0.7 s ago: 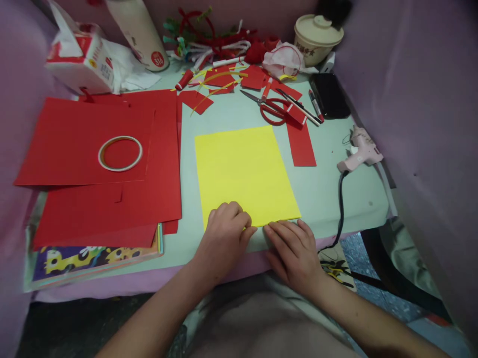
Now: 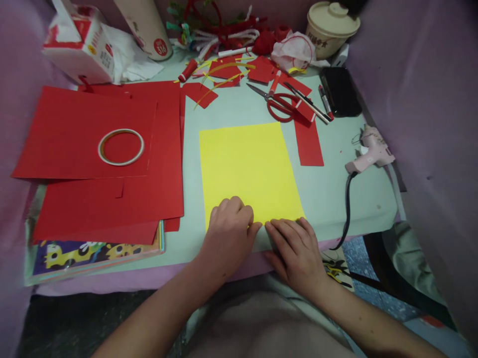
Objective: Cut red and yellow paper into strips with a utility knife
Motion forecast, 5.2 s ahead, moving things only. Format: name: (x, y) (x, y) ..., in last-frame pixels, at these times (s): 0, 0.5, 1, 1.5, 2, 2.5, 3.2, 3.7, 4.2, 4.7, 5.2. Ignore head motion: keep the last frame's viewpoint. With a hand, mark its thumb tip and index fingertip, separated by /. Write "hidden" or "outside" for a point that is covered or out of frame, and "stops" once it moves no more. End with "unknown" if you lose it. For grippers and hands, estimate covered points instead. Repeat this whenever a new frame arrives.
yellow paper sheet: (249, 173) (250, 175) (249, 177) (249, 178) (249, 177) (249, 179) (248, 181) (249, 184) (248, 197) stops
left hand: (253, 221)/(248, 227) (248, 227)/(243, 227) (243, 233)/(239, 232) (231, 232)/(228, 235) (224, 228)/(223, 235) (225, 229)/(224, 234) (226, 230)/(225, 233) (219, 236)/(215, 238) (213, 242)/(213, 244) (210, 241)/(211, 243) (207, 239)/(207, 244)
right hand: (269, 248)/(266, 226) (269, 246)/(266, 226) (254, 257)/(246, 235) (249, 257)/(244, 233) (247, 258)/(245, 233) (255, 259)/(251, 238) (242, 262)/(240, 236) (240, 265)/(240, 236) (225, 275)/(224, 246) (222, 271)/(219, 243) (221, 270)/(219, 243)

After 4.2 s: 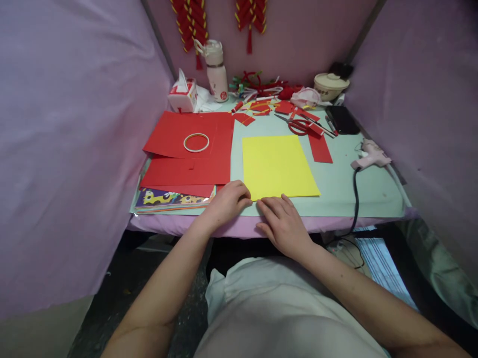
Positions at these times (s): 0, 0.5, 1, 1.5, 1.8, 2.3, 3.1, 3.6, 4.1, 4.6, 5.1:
left hand: (250, 200)/(249, 202) (249, 197)/(248, 201) (246, 195)/(245, 202) (241, 198)/(247, 196) (243, 207)/(252, 199) (243, 210)/(251, 203) (243, 209)/(251, 199) (241, 208)/(249, 202) (242, 209)/(250, 200) (242, 208)/(250, 201) (237, 209)/(249, 199)

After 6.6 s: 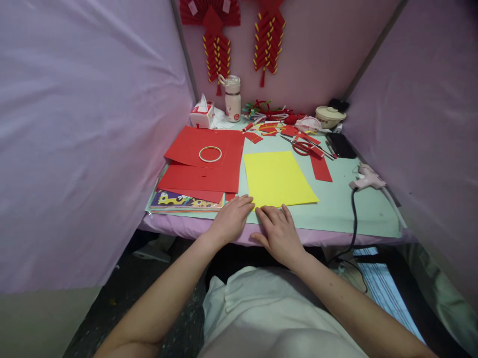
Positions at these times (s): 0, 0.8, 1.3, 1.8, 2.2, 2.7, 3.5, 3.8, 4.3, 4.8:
left hand: (246, 211)/(255, 206) (246, 211)/(255, 206) (246, 212)/(256, 205) (266, 229)/(274, 215) (268, 230)/(275, 215) (267, 229)/(275, 214) (284, 227)/(287, 212) (284, 228)/(289, 212) (284, 228)/(287, 214) (297, 227)/(295, 210)
right hand: (251, 232)/(256, 210) (251, 232)/(254, 211) (274, 228)/(278, 208) (271, 227)/(270, 208) (270, 226)/(270, 209) (270, 226)/(269, 209) (291, 219)/(285, 206) (291, 218)/(285, 205) (304, 215)/(295, 202) (302, 218)/(295, 205)

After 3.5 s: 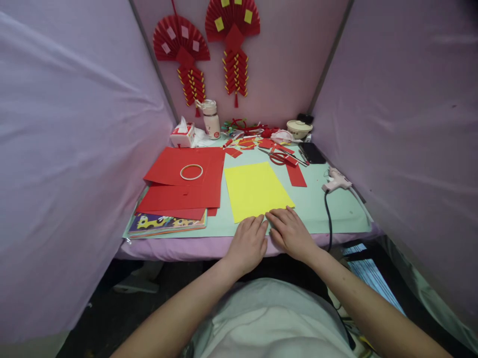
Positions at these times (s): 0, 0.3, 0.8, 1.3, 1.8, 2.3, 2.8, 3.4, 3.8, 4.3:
left hand: (265, 237)/(267, 222) (266, 238)/(269, 221) (265, 238)/(268, 223) (278, 236)/(275, 218) (277, 236)/(277, 219) (278, 237)/(277, 219) (284, 242)/(280, 220) (277, 242)/(281, 221) stops
right hand: (271, 228)/(265, 216) (271, 227)/(265, 215) (282, 223)/(274, 211) (281, 226)/(274, 214) (281, 226)/(275, 214) (286, 225)/(285, 211) (300, 218)/(293, 206) (286, 217)/(277, 216) (298, 215)/(287, 215) (310, 211)/(295, 207)

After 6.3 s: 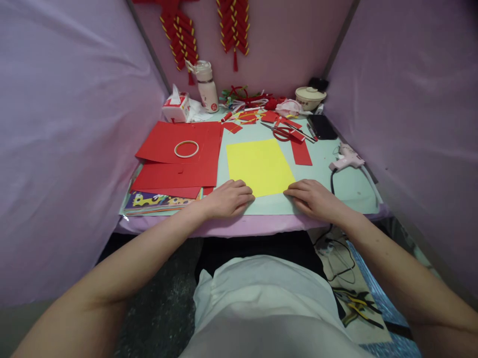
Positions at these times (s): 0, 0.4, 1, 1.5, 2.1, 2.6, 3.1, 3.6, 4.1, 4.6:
left hand: (250, 203)/(253, 203) (239, 207)/(244, 204) (225, 211)/(230, 208) (257, 202)/(262, 200) (245, 203)/(249, 201) (226, 209)/(235, 204) (229, 211)/(232, 203) (269, 211)/(266, 197) (245, 217)/(243, 202) (249, 216)/(246, 192)
right hand: (294, 199)/(282, 195) (295, 199)/(281, 196) (294, 200)/(282, 196) (276, 201)/(266, 199) (283, 198)/(274, 198) (307, 194)/(295, 194) (310, 195)/(299, 192) (273, 205)/(265, 198) (301, 200)/(296, 192) (298, 202)/(295, 185)

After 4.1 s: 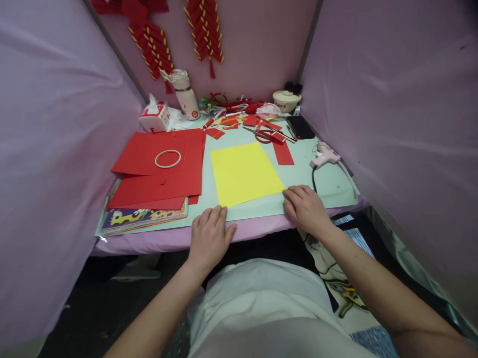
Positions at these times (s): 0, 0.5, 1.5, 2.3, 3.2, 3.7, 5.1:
slim black and silver utility knife: (281, 133) (281, 133) (281, 133) (281, 133) (277, 130) (286, 132) (294, 204)
left hand: (233, 223)/(230, 208) (236, 222)/(231, 199) (248, 223)/(247, 203) (232, 226)/(225, 209) (264, 219)/(254, 194) (262, 218)/(255, 195) (276, 227)/(279, 197)
right hand: (286, 200)/(281, 193) (283, 203)/(278, 186) (253, 212)/(248, 198) (275, 207)/(276, 193) (279, 124)/(280, 126) (296, 140)/(295, 136) (305, 210)/(291, 202)

